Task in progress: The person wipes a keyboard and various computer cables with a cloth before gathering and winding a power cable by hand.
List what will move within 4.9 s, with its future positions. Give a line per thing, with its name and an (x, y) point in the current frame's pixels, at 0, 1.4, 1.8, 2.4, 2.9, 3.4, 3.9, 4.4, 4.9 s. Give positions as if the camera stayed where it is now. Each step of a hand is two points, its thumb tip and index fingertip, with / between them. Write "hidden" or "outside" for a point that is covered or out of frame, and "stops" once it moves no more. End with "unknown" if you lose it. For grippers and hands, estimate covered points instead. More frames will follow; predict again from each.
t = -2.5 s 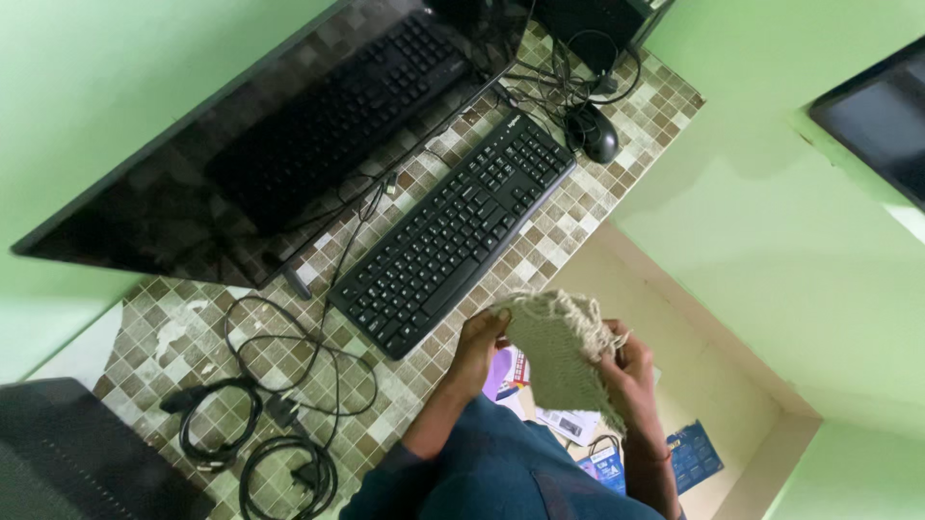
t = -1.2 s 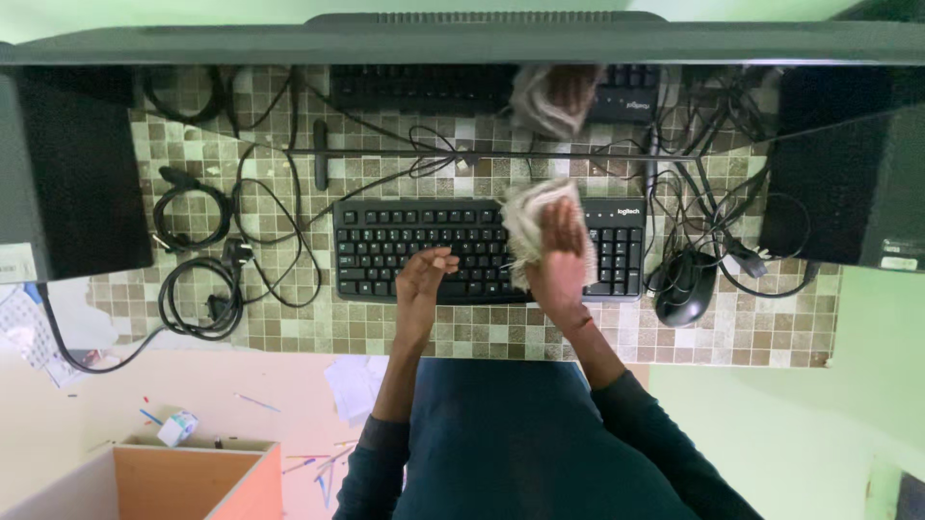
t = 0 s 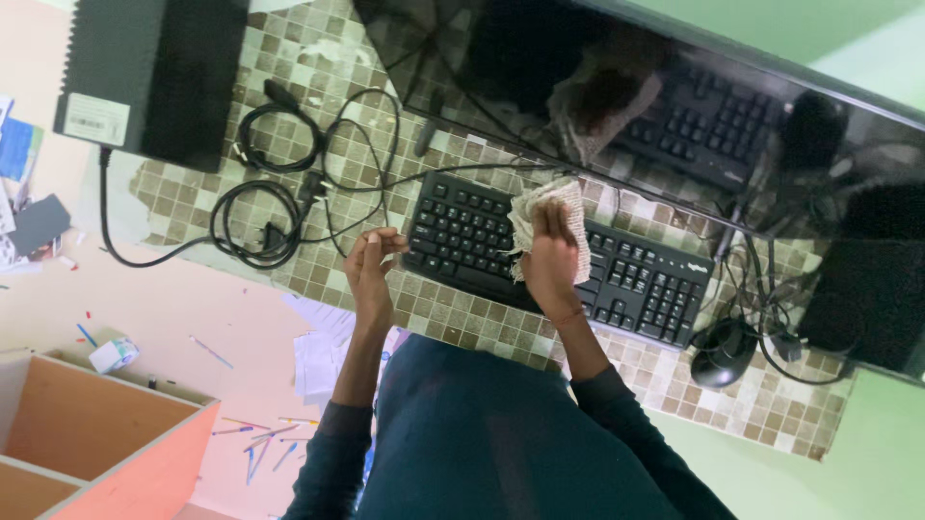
beige knitted cloth: (552, 224) (662, 251) (455, 181) (585, 303) (586, 260) (620, 344) (613, 248) (581, 317) (662, 273)
left hand: (373, 235)/(393, 232) (390, 214)/(406, 214) (361, 240)/(377, 235) (381, 213)/(396, 213) (400, 211)/(417, 214) (428, 208)/(444, 212) (462, 208)/(474, 214) (469, 208)/(481, 214) (472, 211)/(482, 218)
right hand: (535, 252)/(542, 207) (670, 266)/(676, 240) (453, 220)/(434, 185) (573, 330)/(579, 309) (572, 293)/(573, 253) (632, 371)/(616, 338) (600, 277)/(610, 234) (582, 356)/(583, 324) (673, 290)/(684, 260)

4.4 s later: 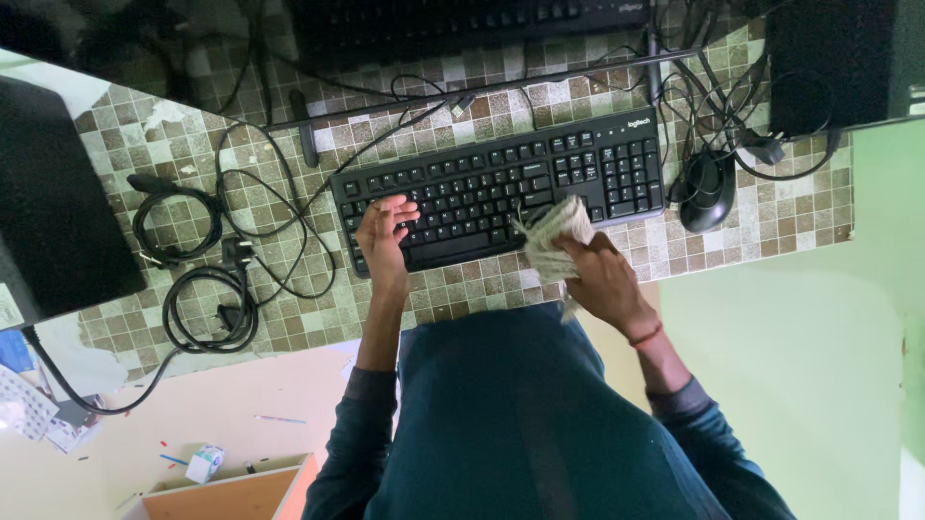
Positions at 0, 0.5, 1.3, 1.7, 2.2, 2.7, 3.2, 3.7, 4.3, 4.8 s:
beige knitted cloth: (556, 240) (610, 151) (613, 263) (596, 200) (567, 234) (632, 227) (594, 170) (429, 186) (385, 250) (550, 199)
left hand: (387, 204)/(403, 201) (390, 206)/(407, 204) (405, 196)/(419, 194) (407, 202)/(422, 199) (410, 201)/(425, 199) (414, 205)/(429, 203) (356, 232)/(375, 227) (323, 308)/(336, 296) (320, 305)/(332, 292) (326, 278)/(339, 267)
right hand: (578, 276)/(562, 245) (630, 162)/(624, 126) (634, 267)/(621, 242) (610, 214)/(603, 185) (573, 259)/(561, 240) (638, 243)/(636, 211) (587, 169)/(591, 145) (434, 223)/(399, 190) (409, 279)/(371, 277) (560, 210)/(557, 202)

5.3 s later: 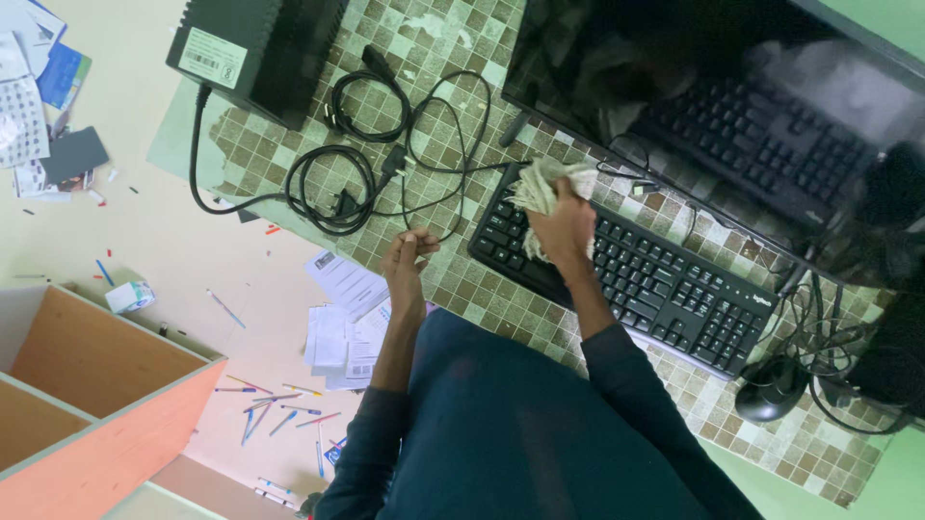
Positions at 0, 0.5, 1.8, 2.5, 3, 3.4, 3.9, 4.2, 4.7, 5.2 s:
beige knitted cloth: (549, 195) (482, 317) (518, 245) (587, 229) (617, 333) (686, 240) (668, 345) (761, 386) (720, 303) (687, 411)
left hand: (412, 236)/(426, 234) (491, 306)/(487, 249) (498, 282)/(511, 257) (556, 256)/(576, 227) (598, 353)/(601, 335) (639, 265)/(667, 242) (630, 358)/(653, 343) (726, 370)/(742, 364) (670, 328)/(713, 301) (668, 416)/(695, 399)
right hand: (527, 203)/(548, 183) (485, 316)/(484, 299) (541, 278)/(520, 245) (602, 283)/(590, 244) (641, 368)/(630, 340) (700, 281)/(707, 253) (665, 385)/(688, 351) (755, 410)/(768, 384) (693, 335)/(734, 312) (681, 439)/(710, 419)

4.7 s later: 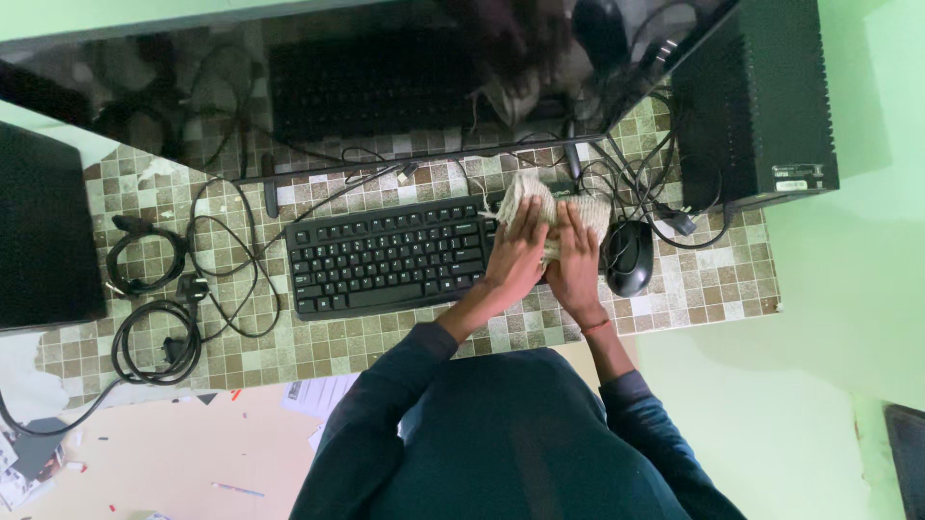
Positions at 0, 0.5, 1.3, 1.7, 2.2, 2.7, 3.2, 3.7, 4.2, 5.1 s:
beige knitted cloth: (549, 214) (595, 320) (649, 248) (666, 282) (642, 250) (627, 296) (691, 356) (694, 269) (663, 280) (673, 294)
black wired USB mouse: (629, 257) (629, 257) (623, 264) (639, 248) (646, 257) (654, 266) (668, 272) (654, 259) (653, 264) (651, 272)
left hand: (540, 263)/(542, 216) (586, 337)/(597, 304) (611, 277)/(630, 235) (624, 272)/(632, 225) (606, 238)/(630, 210) (617, 240)/(635, 223) (630, 260)/(639, 227) (623, 266)/(658, 240) (625, 249)/(629, 250) (641, 273)/(664, 239)
right hand: (557, 253)/(560, 213) (608, 348)/(615, 312) (650, 266)/(665, 227) (639, 296)/(688, 281) (611, 278)/(628, 244) (597, 333)/(613, 309) (692, 360)/(702, 355) (686, 283)/(716, 260) (614, 292)/(650, 273) (678, 313)/(685, 297)

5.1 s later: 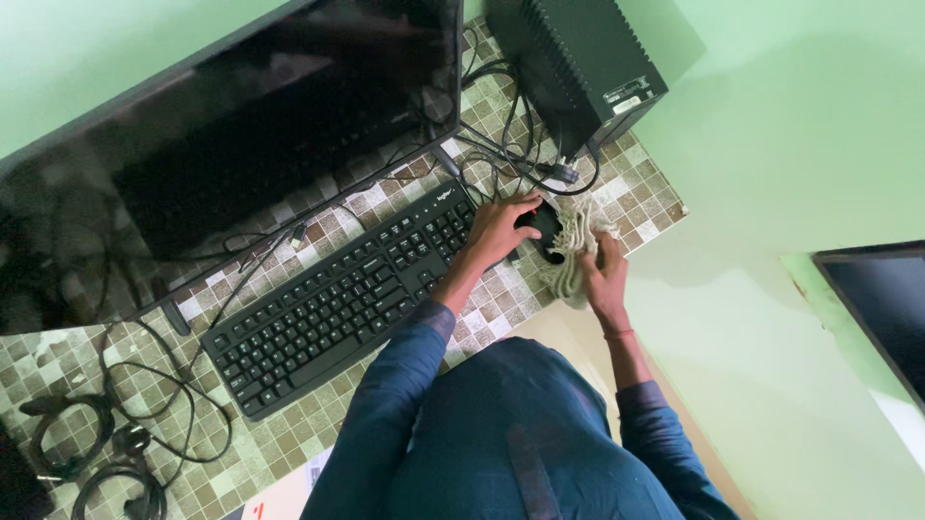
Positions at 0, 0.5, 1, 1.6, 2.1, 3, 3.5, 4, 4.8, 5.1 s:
beige knitted cloth: (575, 241) (555, 233) (553, 216) (592, 255) (536, 208) (573, 238) (572, 245) (521, 291) (508, 337) (556, 288)
black wired USB mouse: (545, 231) (530, 221) (537, 225) (546, 229) (517, 215) (532, 224) (516, 231) (505, 238) (529, 240) (526, 234)
left hand: (538, 236)/(541, 199) (527, 222)/(537, 209) (521, 209)/(527, 210) (519, 212)/(536, 199) (507, 218)/(512, 182) (466, 197)/(467, 187) (374, 206)/(374, 199) (405, 237)/(408, 224) (420, 269)/(404, 277) (424, 278)/(409, 281)
right hand: (586, 255)/(587, 238) (549, 252)/(570, 222) (519, 241)/(540, 210) (586, 267)/(609, 245) (524, 226)/(544, 199) (566, 248)/(590, 236) (568, 246)/(587, 237) (535, 274)/(547, 207) (494, 332)/(482, 283) (555, 302)/(540, 256)

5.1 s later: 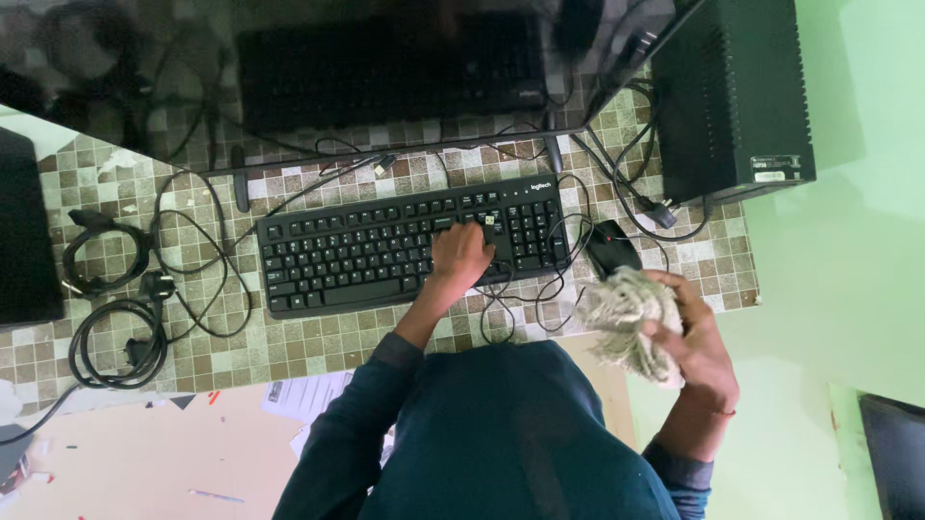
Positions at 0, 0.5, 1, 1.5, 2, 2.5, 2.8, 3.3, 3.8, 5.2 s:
beige knitted cloth: (633, 321) (587, 252) (569, 262) (547, 262) (604, 257) (624, 265) (566, 275) (695, 230) (594, 258) (627, 259)
black wired USB mouse: (613, 251) (617, 254) (623, 258) (623, 258) (626, 259) (629, 260) (631, 260) (614, 259) hidden hidden
left hand: (493, 247)/(477, 244) (536, 279)/(531, 278) (547, 287)/(534, 285) (535, 300)/(538, 275) (564, 299)/(549, 296) (558, 299)/(545, 300) (554, 305)/(544, 293) (545, 300)/(537, 302) (538, 270)/(540, 258) (466, 211)/(469, 216)
right hand: (627, 334)/(629, 283) (629, 250)/(602, 232) (615, 254)/(578, 234) (540, 272)/(554, 245) (626, 236)/(601, 229) (678, 263)/(635, 235) (584, 300)/(582, 257) (728, 218)/(703, 195) (631, 245)/(600, 225) (614, 266)/(618, 245)

